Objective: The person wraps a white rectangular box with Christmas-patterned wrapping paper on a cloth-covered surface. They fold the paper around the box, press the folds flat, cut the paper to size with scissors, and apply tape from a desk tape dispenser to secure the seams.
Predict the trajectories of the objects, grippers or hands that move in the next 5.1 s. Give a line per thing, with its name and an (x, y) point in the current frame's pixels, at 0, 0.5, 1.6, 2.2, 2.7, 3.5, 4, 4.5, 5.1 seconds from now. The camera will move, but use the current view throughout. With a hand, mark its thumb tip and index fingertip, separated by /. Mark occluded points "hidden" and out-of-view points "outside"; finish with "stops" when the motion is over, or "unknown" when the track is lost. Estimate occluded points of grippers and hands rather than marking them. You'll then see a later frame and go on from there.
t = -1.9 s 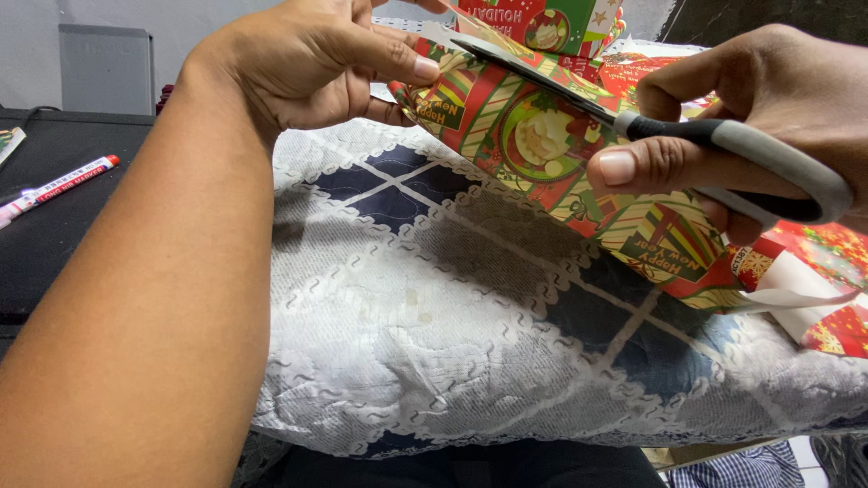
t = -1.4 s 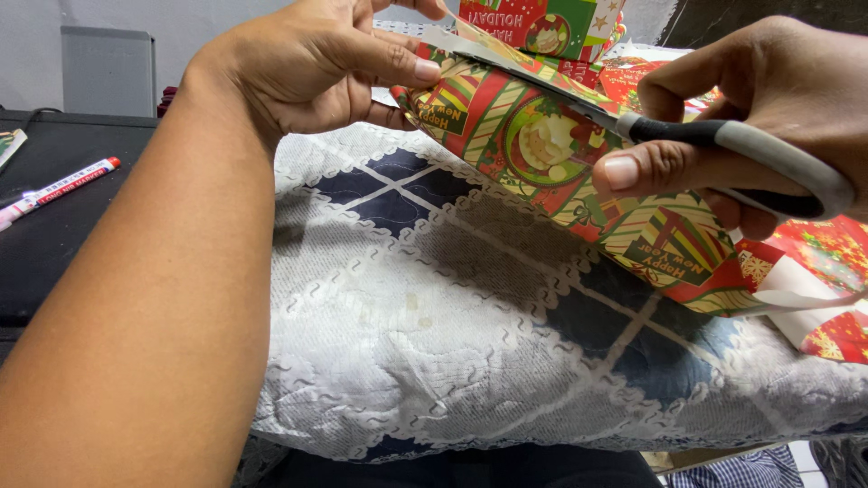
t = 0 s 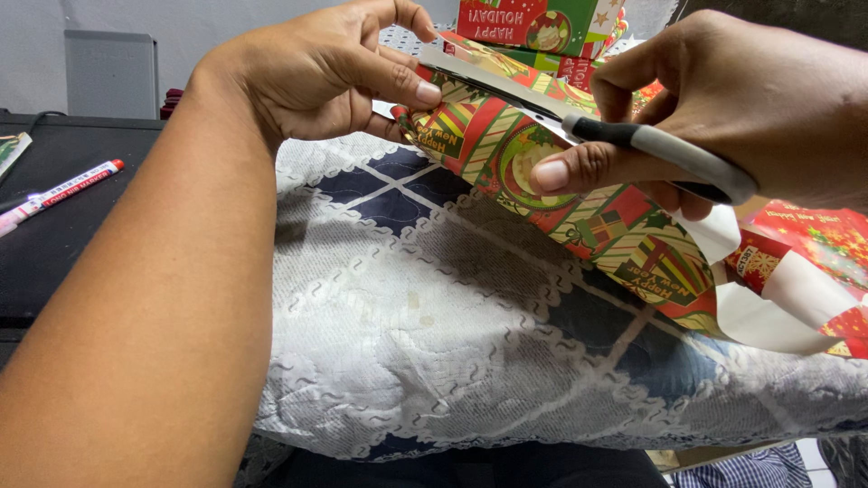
grey and black scissors: (570, 123) (556, 119) (604, 64) hidden hidden hidden hidden hidden hidden
red, green and gold striped wrapping paper: (559, 197) (557, 197) (608, 201) (612, 211) (643, 259) stops
white rectangular box: hidden hidden (575, 208) (586, 208) (482, 145) stops
thin wrapping paper offcut: hidden hidden (688, 166) (625, 128) (675, 94) (645, 81) (629, 75) hidden hidden
left hand: (426, 91)/(434, 37) (426, 101)/(439, 53) (526, 174)/(525, 158) (531, 147)/(546, 146) (690, 32)/(708, 5) (593, 5)/(653, 13) (611, 62)/(636, 43) outside/(693, 4) outside
right hand: (550, 189)/(628, 173) (542, 184)/(607, 173) (639, 43)/(617, 56) (569, 96)/(557, 112) outside/(636, 20) (639, 46)/(574, 28) outside/(634, 16) outside/(599, 18) outside

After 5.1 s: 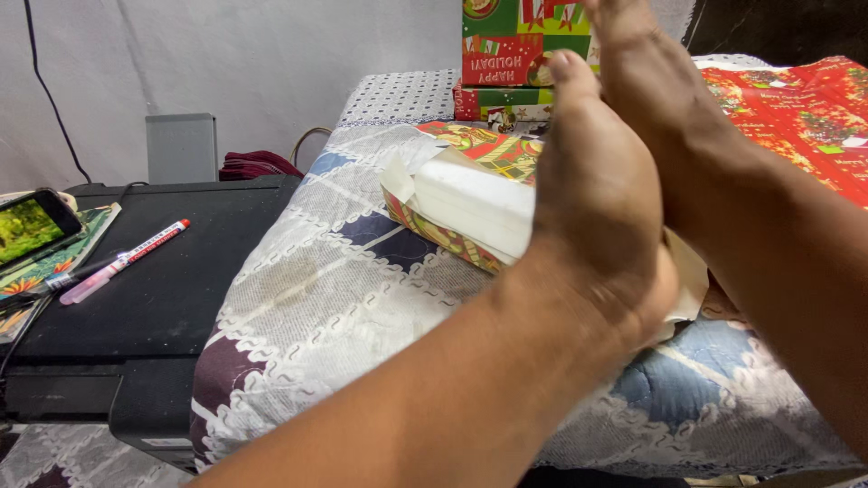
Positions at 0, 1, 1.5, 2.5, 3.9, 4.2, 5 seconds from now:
grey and black scissors: hidden (561, 140) (512, 140) (424, 140) (425, 151) stops
red, green and gold striped wrapping paper: (495, 217) (495, 217) (555, 227) (539, 251) (554, 258) (550, 247) (540, 244)
white rectangular box: (495, 206) (495, 206) (523, 229) (515, 258) hidden hidden hidden
thin wrapping paper offcut: hidden (549, 84) hidden hidden (495, 127) stops
left hand: (565, 56)/(654, 50) (510, 80)/(515, 71) (477, 195)/(464, 176) (503, 245)/(461, 207) (467, 257)/(446, 209) (481, 241)/(429, 221) (483, 243)/(459, 205)
right hand: outside/(533, 5) (553, 92)/(556, 85) (540, 151)/(538, 145) (448, 153)/(454, 141) (681, 229)/(691, 220) (664, 212)/(691, 210) (568, 226)/(592, 206)

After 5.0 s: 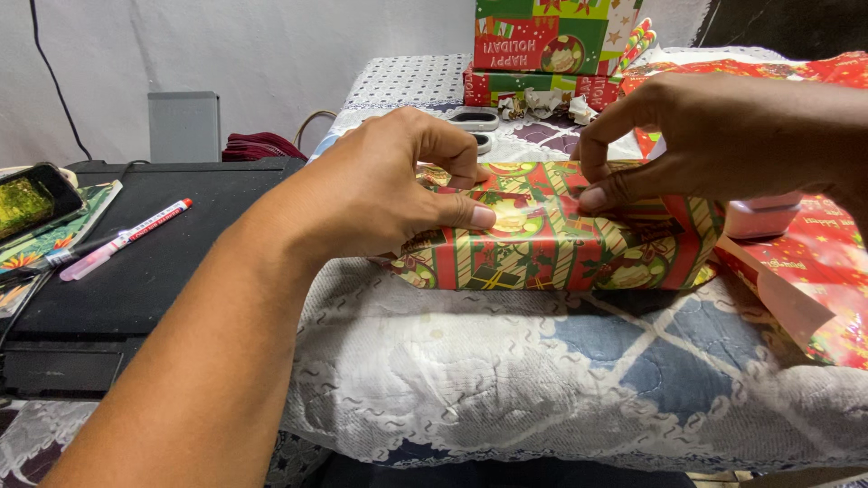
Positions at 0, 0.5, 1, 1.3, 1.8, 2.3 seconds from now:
red, green and gold striped wrapping paper: (556, 228) (544, 229) (534, 232) stops
left hand: (497, 225)/(473, 185) (448, 201)/(420, 206) (425, 206)/(379, 227) (398, 188)/(369, 204) (386, 163)/(387, 170) (399, 197)/(397, 198)
right hand: (583, 211)/(608, 193) (580, 208)/(603, 191) (577, 211)/(606, 191) (575, 210)/(607, 191) (586, 217)/(626, 210) (580, 213)/(625, 206)

